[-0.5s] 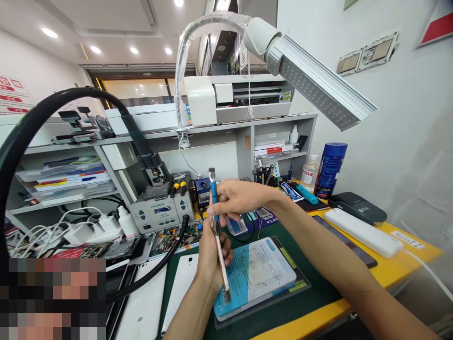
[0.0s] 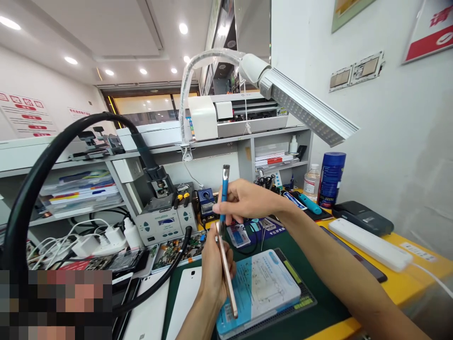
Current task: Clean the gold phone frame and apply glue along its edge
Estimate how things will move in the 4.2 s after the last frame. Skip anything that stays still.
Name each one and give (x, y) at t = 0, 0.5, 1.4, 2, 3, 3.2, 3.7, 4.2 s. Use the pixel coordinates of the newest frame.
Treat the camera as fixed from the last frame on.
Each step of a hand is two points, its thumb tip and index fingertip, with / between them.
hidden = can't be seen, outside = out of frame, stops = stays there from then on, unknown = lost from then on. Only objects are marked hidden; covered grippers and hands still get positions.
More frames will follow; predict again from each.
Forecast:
gold smartphone: (226, 270) (230, 279) (228, 272) (227, 268) (228, 270) (225, 277) (219, 278) (216, 274)
blue-handled metal pry tool: (224, 196) (224, 214) (224, 250) (231, 238) (227, 193) (223, 211) (224, 186) (221, 186)
right hand: (213, 214)/(221, 218) (217, 233)/(225, 236) (220, 280)/(244, 273) (223, 264)/(236, 263) (214, 209)/(223, 214) (213, 229)/(220, 231) (210, 199)/(218, 205) (204, 192)/(214, 206)

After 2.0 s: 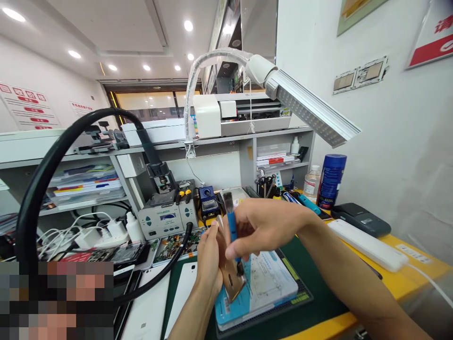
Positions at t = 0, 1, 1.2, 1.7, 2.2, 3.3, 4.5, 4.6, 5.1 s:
gold smartphone: (228, 263) (229, 265) (226, 271) (220, 271) (217, 267) (229, 267) (229, 263) stops
blue-handled metal pry tool: (234, 232) (230, 190) (226, 206) (227, 182) (224, 183) (229, 206) (227, 190) (227, 189) (230, 194)
left hand: (219, 218)/(222, 230) (222, 217)/(227, 230) (221, 217)/(229, 237) (211, 220)/(229, 221) (203, 219)/(223, 237) (240, 248)/(229, 216) (241, 246)/(234, 226) (242, 248)/(236, 229) (241, 248)/(231, 218)
right hand: (226, 256)/(238, 256) (217, 204)/(226, 209) (217, 223)/(223, 226) (214, 195)/(221, 200) (208, 188)/(216, 202) (219, 215)/(230, 222) (215, 196)/(226, 202) (216, 195)/(226, 201) (217, 203)/(227, 209)

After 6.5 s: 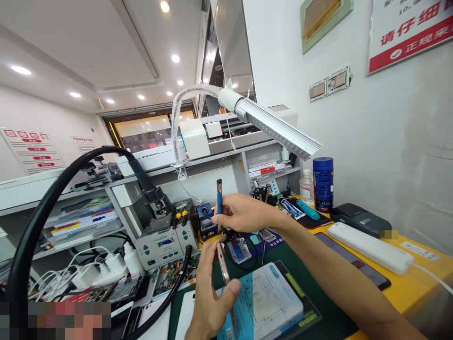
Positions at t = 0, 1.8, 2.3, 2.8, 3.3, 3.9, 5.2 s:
gold smartphone: (227, 285) (256, 284) (264, 275) (258, 273) (226, 295) (238, 309) (228, 311)
blue-handled metal pry tool: (219, 208) (250, 218) (245, 219) (238, 223) (248, 236) (256, 286) (223, 267)
left hand: (235, 271)/(225, 238) (246, 254)/(275, 294) unknown
right hand: (214, 221)/(223, 223) (236, 215)/(232, 219) (226, 225)/(223, 222) (224, 229)/(221, 222) (235, 239)/(234, 244) (261, 337)/(239, 290) (213, 276)/(225, 288)

